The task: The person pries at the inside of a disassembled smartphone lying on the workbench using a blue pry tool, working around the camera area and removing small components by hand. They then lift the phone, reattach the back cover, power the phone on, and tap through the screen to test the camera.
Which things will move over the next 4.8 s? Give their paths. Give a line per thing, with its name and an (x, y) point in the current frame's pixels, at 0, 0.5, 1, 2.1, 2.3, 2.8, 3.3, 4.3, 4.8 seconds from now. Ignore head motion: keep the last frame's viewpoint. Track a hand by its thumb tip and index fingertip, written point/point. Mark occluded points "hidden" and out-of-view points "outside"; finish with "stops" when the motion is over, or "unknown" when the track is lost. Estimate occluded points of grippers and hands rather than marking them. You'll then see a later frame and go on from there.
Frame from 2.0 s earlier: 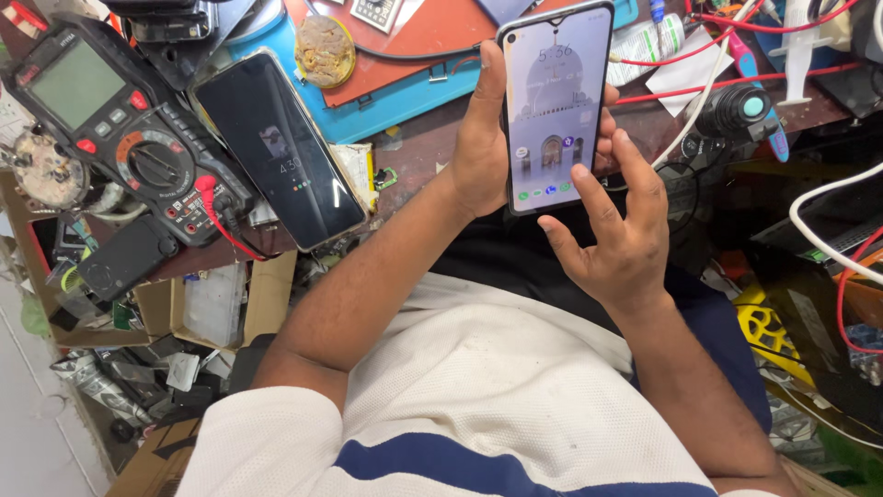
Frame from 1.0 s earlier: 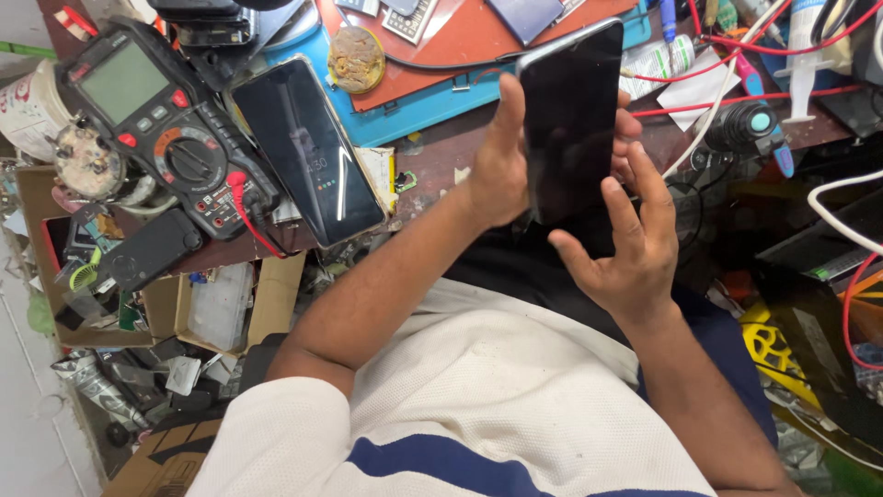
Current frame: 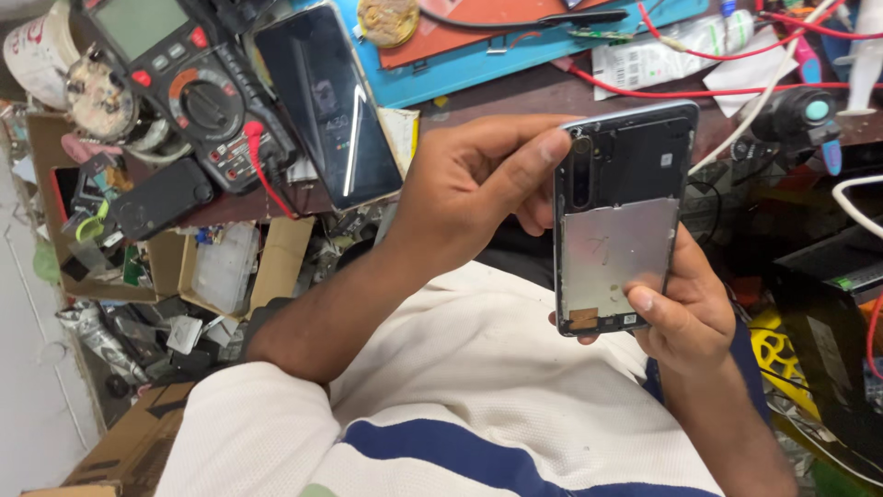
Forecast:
smartphone without back cover: (621, 221) (576, 208) (565, 208) (560, 203) (559, 201) (578, 206) (609, 209) (565, 216) (574, 208)
left hand: (551, 154)/(581, 131) (510, 106)/(519, 162) (499, 107)/(505, 159) (505, 105)/(517, 157) (504, 103)/(520, 151) (528, 126)/(547, 148) (555, 243)/(588, 128) (600, 227)/(559, 98) (529, 193)/(558, 91)
right hand: (638, 293)/(624, 206) (657, 316)/(596, 208) (629, 330)/(586, 201) (603, 314)/(572, 204) (598, 305)/(570, 205) (598, 281)/(577, 216) (613, 271)/(593, 197) (629, 246)/(541, 239) (602, 240)/(550, 203)

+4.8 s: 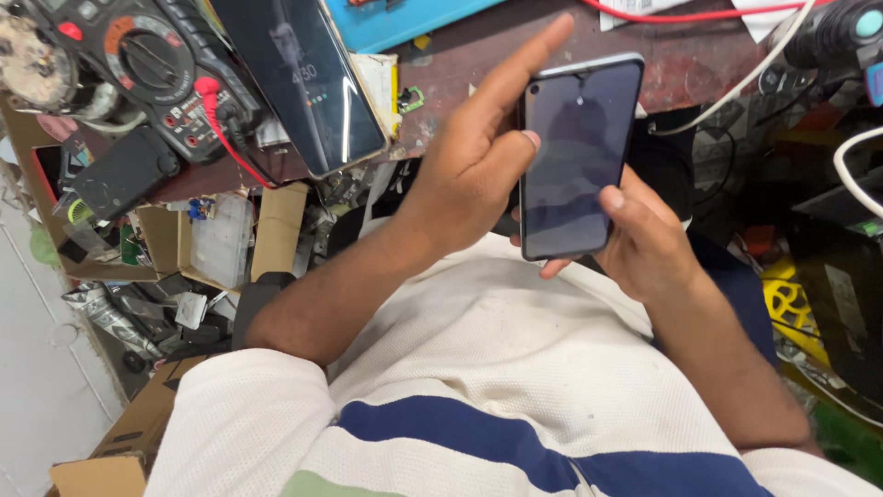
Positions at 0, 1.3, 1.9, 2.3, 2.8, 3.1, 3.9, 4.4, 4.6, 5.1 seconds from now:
smartphone without back cover: (577, 160) (569, 166) (580, 160) (595, 168) (585, 165) (582, 165) (560, 173) (547, 173) stops
left hand: (527, 145)/(557, 21) (555, 119)/(554, 57) (550, 120)/(554, 39) (572, 159)/(578, 73) (562, 143)/(566, 65) (559, 146)/(563, 68) (539, 146)/(532, 58) (573, 163)/(543, 88) (530, 109)/(537, 97) (509, 109)/(537, 77)
right hand: (609, 195)/(551, 157) (607, 202)/(561, 156) (616, 193)/(571, 154) (638, 168)/(575, 157) (635, 171)/(572, 157) (640, 174)/(576, 161) (558, 230)/(552, 170) (536, 249)/(545, 177) (541, 242)/(541, 177) (576, 224)/(552, 171)

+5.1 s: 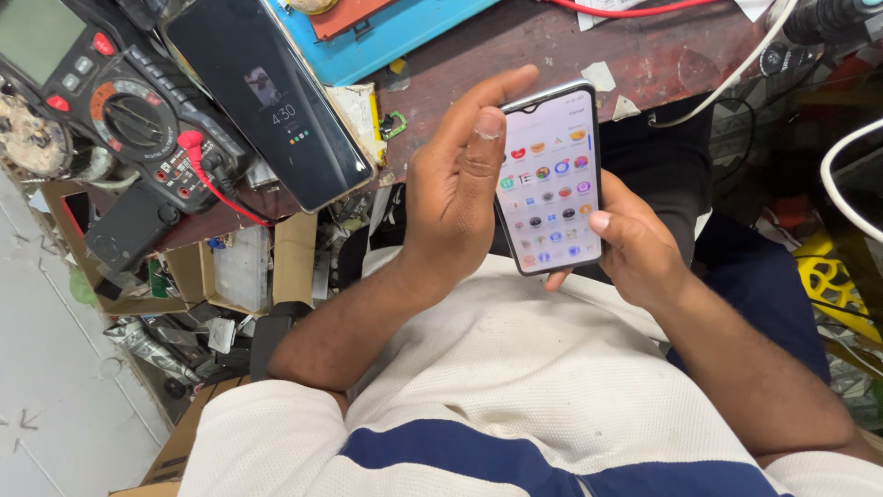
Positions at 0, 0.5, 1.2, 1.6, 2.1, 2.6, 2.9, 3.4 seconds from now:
left hand: (491, 126)/(520, 86) (477, 134)/(502, 70) (498, 124)/(507, 69) (503, 125)/(503, 65) (495, 126)/(502, 67) (511, 136)/(503, 62) (523, 141)/(512, 58) (544, 145)/(524, 43)
right hand: (582, 227)/(552, 173) (557, 272)/(558, 159) (568, 240)/(553, 167) (569, 237)/(550, 166) (573, 236)/(547, 170) (603, 179)/(523, 178) (608, 180)/(520, 183) (617, 173)/(518, 176)

